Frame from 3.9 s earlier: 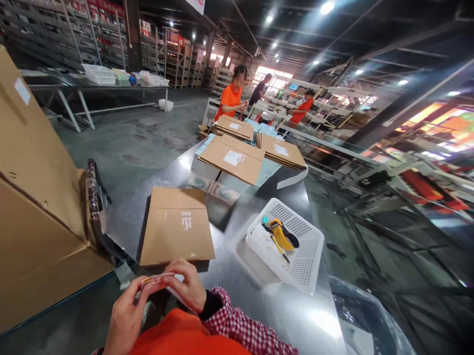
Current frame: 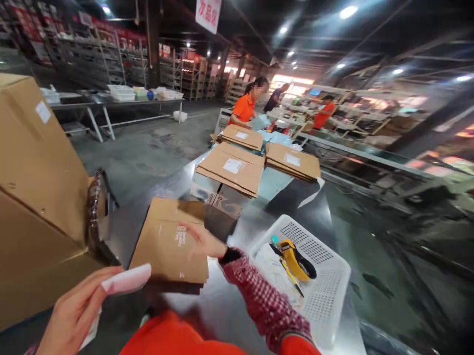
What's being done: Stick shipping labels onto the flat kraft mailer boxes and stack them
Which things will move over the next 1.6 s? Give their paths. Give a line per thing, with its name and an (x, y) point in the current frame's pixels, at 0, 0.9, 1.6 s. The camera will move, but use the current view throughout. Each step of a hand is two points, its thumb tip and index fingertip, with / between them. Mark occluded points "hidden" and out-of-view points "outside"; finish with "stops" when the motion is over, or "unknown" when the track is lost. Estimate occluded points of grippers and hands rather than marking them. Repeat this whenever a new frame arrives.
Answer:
strip of white shipping labels: hidden (133, 292) (141, 307)
right hand: (188, 250)/(182, 219) (135, 290)/(140, 282) (172, 235)/(178, 226)

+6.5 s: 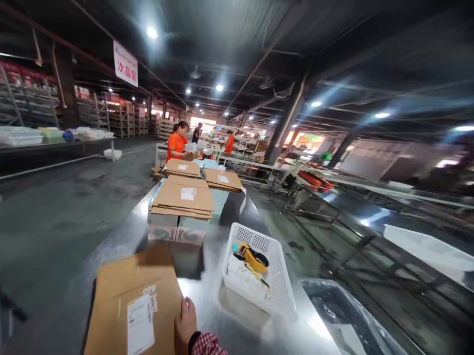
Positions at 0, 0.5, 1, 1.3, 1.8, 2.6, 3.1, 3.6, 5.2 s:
flat kraft mailer box: hidden (164, 228) (186, 198) stops
flat kraft mailer box: hidden (140, 307) (140, 307) (140, 307) (140, 307) (140, 307) (140, 307) (140, 307) (129, 324)

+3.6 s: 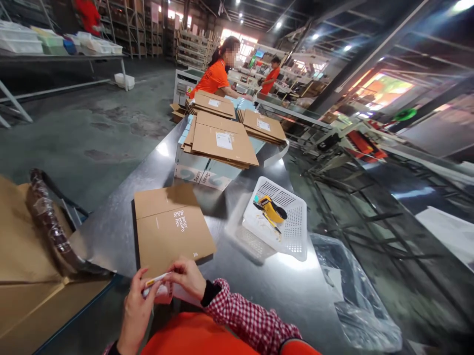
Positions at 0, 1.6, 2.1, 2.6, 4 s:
strip of white shipping labels: (159, 288) hidden hidden (132, 288) (164, 294)
flat kraft mailer box: (172, 227) (167, 237) (213, 146) (228, 140) (228, 140)
right hand: (162, 276)/(165, 277) (203, 234)/(201, 221) (252, 148)/(248, 143) unknown

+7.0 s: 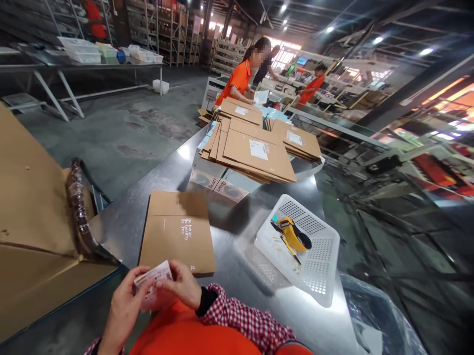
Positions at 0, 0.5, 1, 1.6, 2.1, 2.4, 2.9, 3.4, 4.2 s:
strip of white shipping labels: (155, 283) (162, 289) (161, 296) (155, 283) (157, 292) (159, 300) (164, 324) (174, 320) (156, 298)
flat kraft mailer box: (179, 233) (179, 233) (179, 233) (176, 234) (183, 219) (214, 191) (257, 152) stops
left hand: (153, 277)/(149, 272) (156, 275)/(155, 283) (152, 281)/(156, 284) (146, 275)/(150, 277) unknown
right hand: (156, 285)/(155, 272) (176, 250)/(174, 254) (178, 239)/(182, 222) (204, 237)/(210, 230) (236, 227)/(240, 207) unknown

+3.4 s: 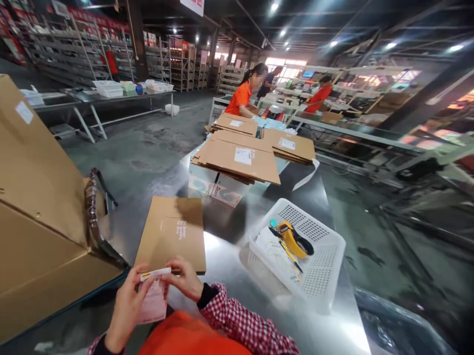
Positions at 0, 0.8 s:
left hand: (153, 276)/(147, 267) (143, 277)/(146, 281)
right hand: (159, 279)/(161, 269) (175, 232)/(177, 222)

